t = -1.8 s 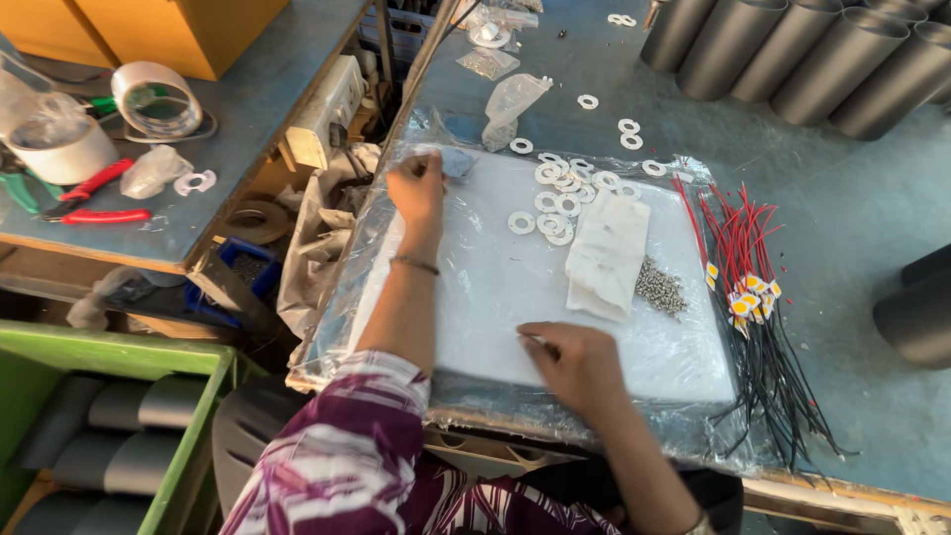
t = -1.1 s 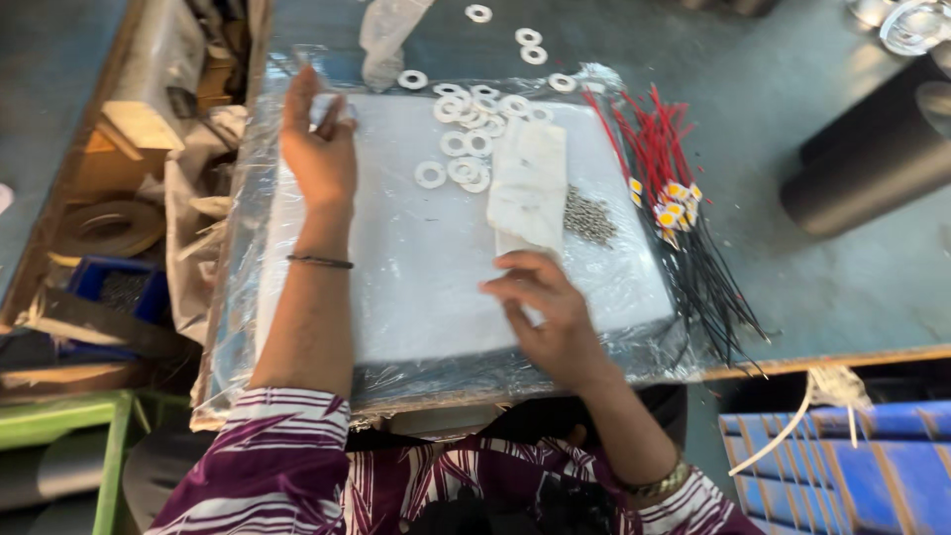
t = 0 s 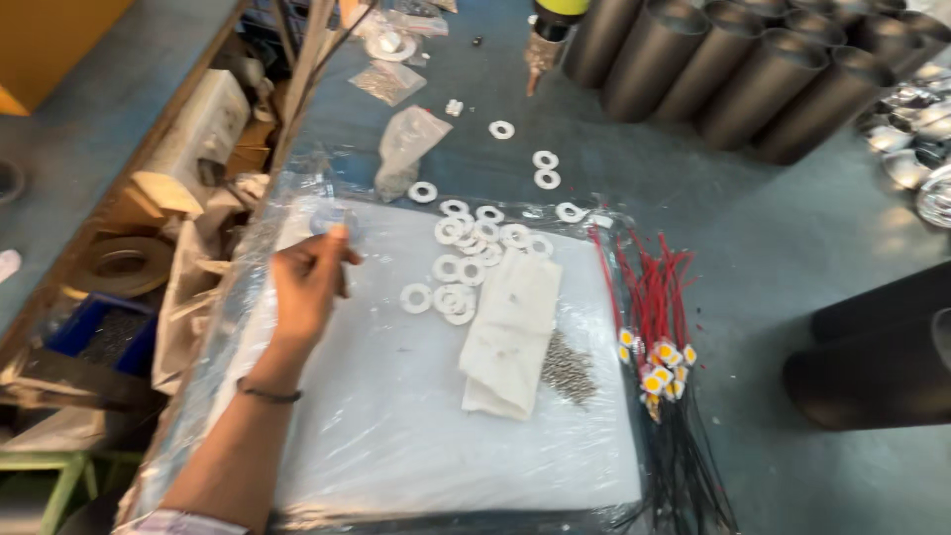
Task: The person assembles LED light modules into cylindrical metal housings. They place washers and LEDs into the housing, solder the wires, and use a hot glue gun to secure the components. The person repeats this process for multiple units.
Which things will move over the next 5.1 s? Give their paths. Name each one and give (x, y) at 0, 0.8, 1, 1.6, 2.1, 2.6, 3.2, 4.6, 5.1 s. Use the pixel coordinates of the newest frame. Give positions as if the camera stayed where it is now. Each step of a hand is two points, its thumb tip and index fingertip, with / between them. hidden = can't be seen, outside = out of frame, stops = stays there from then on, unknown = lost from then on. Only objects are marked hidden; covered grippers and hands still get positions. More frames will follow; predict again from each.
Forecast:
black cylindrical metal housing: (877, 380) (790, 378) (769, 377) (431, 399) (461, 399) (411, 517) (387, 457) stops
white cloth: (510, 333) (510, 333) (510, 333) (510, 333) (510, 333) (510, 333) (510, 333) (369, 311) (359, 298)
left hand: (338, 230)/(352, 266) (414, 228)/(420, 228) (437, 241)/(440, 230) (435, 231)/(439, 220) (452, 264)/(456, 255) (411, 256)/(435, 263) (409, 264)/(432, 271) (368, 247)/(383, 274) (360, 242)/(369, 271)

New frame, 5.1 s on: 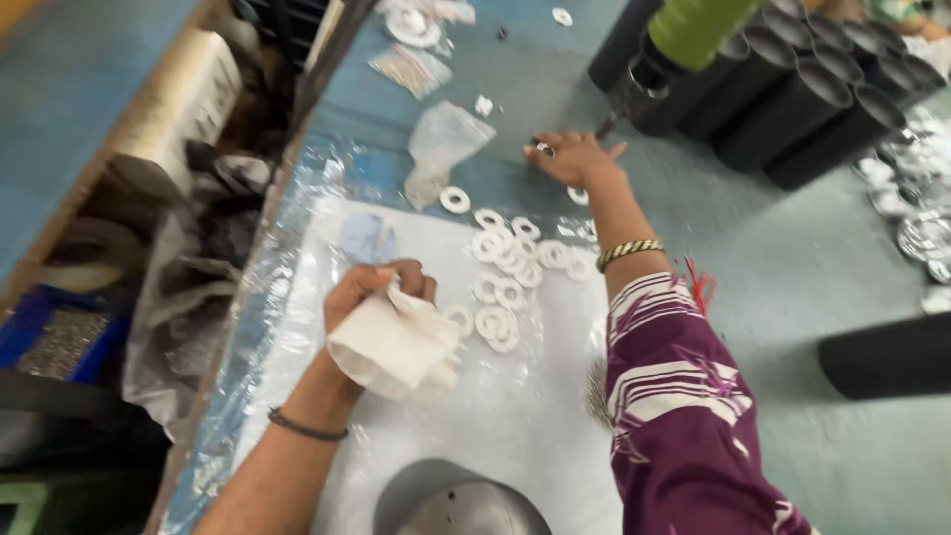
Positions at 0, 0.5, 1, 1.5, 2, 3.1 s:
white cloth: (395, 345) (385, 340) (415, 344) (411, 328) (387, 315) (363, 308)
left hand: (386, 273)/(392, 304) (370, 260)/(382, 287) (410, 273)/(420, 292) (401, 254)/(402, 272) (370, 238)/(375, 259) (325, 233)/(353, 231)
right hand: (511, 145)/(528, 128) (535, 245)/(541, 220) (451, 199)/(447, 173) (497, 258)/(506, 227) (568, 236)/(590, 220) (517, 269)/(519, 247)

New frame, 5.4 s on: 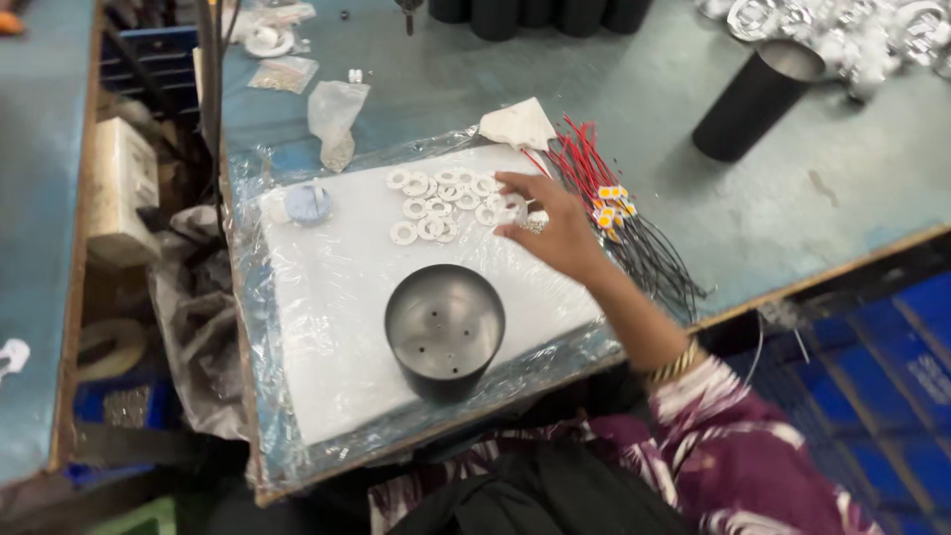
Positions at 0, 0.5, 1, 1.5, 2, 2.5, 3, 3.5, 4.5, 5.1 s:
LED chip with red and black wires: hidden hidden hidden (602, 215) (652, 109) (378, 222) (370, 206) (373, 229) (373, 210) (375, 206)
white plastic ring washer: hidden (420, 236) (395, 233) (418, 232) (333, 178) (371, 194) (366, 203) (370, 225) (371, 208) (375, 206)
left hand: (39, 228)/(13, 138) (423, 233)/(428, 231) (393, 234)/(400, 220) (408, 225)/(419, 218) (325, 192)/(334, 183) (361, 193)/(369, 193) (362, 212)/(365, 208) (361, 224)/(360, 227) (368, 216)/(363, 223) (367, 208)/(373, 222)
right hand: (497, 228)/(500, 172) (430, 254)/(407, 194) (608, 187)/(611, 187) (581, 224)/(589, 215) (648, 104)/(642, 115) (393, 216)/(384, 213) (375, 198)/(372, 179) (379, 222)/(370, 207) (377, 205)/(375, 202) (381, 198)/(377, 194)

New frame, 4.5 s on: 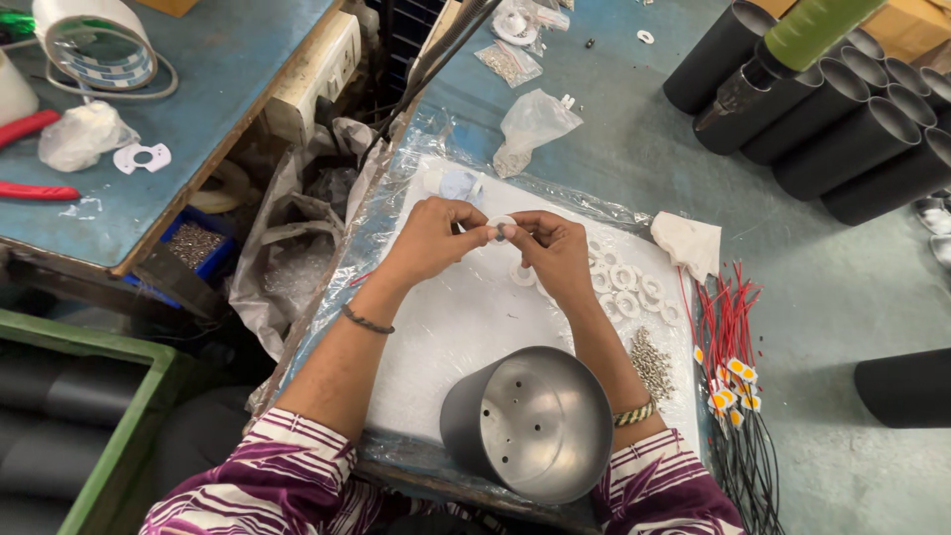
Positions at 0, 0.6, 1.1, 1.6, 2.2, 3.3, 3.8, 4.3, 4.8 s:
LED chip with red and black wires: (501, 230) (506, 229) (506, 226) (508, 222) (400, 134) (430, 150) (428, 148) stops
white plastic ring washer: (501, 227) (506, 229) (506, 226) (508, 222) (400, 134) (430, 150) (428, 148) stops
left hand: (494, 234)/(484, 236) (500, 229)/(495, 242) (498, 229)/(490, 237) (499, 227)/(493, 236) (393, 137)/(398, 148) (425, 155)/(429, 170) (423, 156)/(427, 172) stops
right hand: (507, 228)/(506, 223) (516, 226)/(514, 218) (516, 221)/(515, 215) (516, 218)/(516, 210) (526, 206)/(532, 198) (499, 190)/(497, 178) (500, 180)/(500, 172) (494, 187)/(492, 187) (490, 190)/(492, 186)

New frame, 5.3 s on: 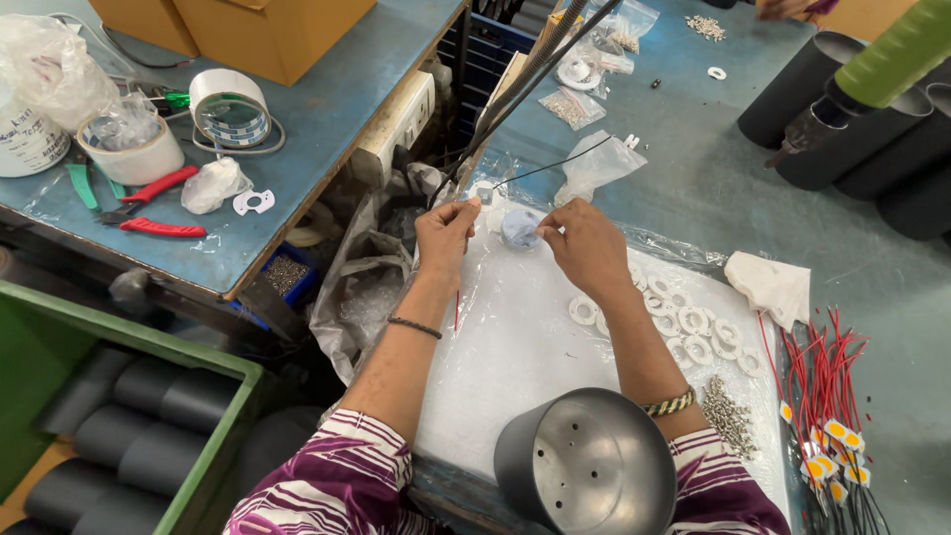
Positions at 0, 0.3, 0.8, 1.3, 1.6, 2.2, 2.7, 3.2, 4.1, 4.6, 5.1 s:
LED chip with red and black wires: (484, 195) (484, 196) (485, 194) (486, 194) (487, 192) (493, 197) (516, 214) (516, 216) (506, 205) (499, 195) (483, 177)
white plastic ring washer: (484, 195) (484, 196) (485, 194) (486, 194) (487, 192) (493, 197) (516, 214) (516, 216) (506, 205) (499, 195) (483, 177)
thin applicator stick: (535, 230) (536, 233) (537, 238) (538, 238) (538, 234) (576, 223) (539, 207) (534, 221) (548, 215) (540, 219) hidden
left hand: (481, 197)/(481, 212) (479, 199)/(480, 214) (480, 199)/(482, 212) (482, 198)/(484, 212) (482, 197)/(484, 212) (487, 203)/(492, 216) (506, 215)/(509, 234) (503, 214)/(509, 229) (496, 209)/(503, 224) (490, 192)/(497, 211) (477, 167)/(484, 187)
right hand: (540, 229)/(544, 232) (540, 231)/(545, 234) (545, 234)/(550, 238) (545, 238)/(552, 242) (541, 232)/(545, 240) (585, 224)/(586, 226) (555, 216)/(553, 203) (544, 226)/(543, 211) (565, 217)/(562, 212) (549, 226)/(542, 199) (639, 146)/(635, 122)

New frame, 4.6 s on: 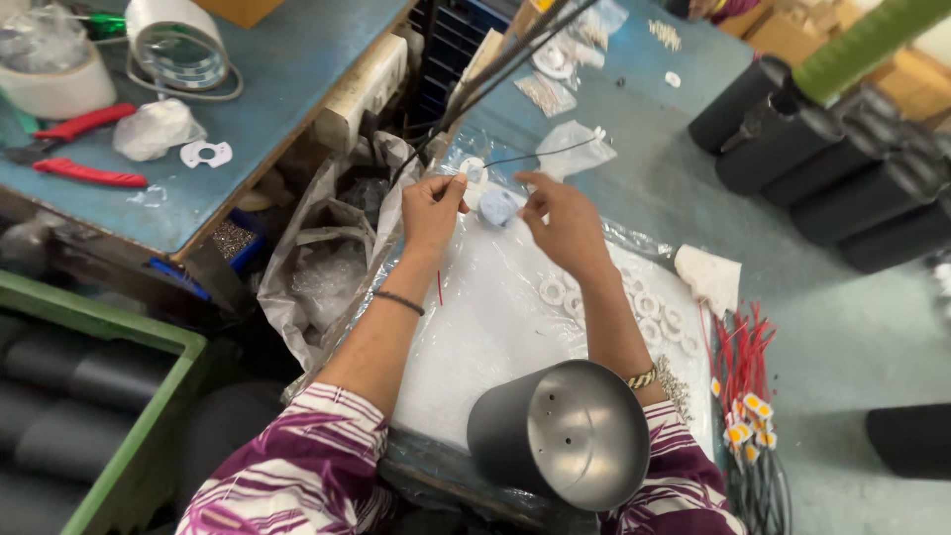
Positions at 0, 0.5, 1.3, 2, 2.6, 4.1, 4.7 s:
black cylindrical metal housing: (559, 434) (559, 434) (574, 493) (594, 468) stops
LED chip with red and black wires: (473, 172) (465, 152) (601, 388) (643, 466) (653, 344) (610, 474) (588, 467)
white plastic ring washer: (473, 172) (465, 152) (601, 388) (643, 466) (653, 344) (610, 476) (588, 467)
left hand: (465, 168)/(469, 188) (461, 141)/(464, 162) (565, 383)/(573, 387) (601, 464)/(613, 450) (623, 353)/(624, 339) (575, 494)/(586, 475) outside/(500, 453)
right hand: (520, 208)/(516, 181) (625, 138)/(623, 114) outside/(651, 458) outside/(725, 520) (650, 451)/(647, 457) (652, 475)/(634, 460) (646, 529)/(613, 468)

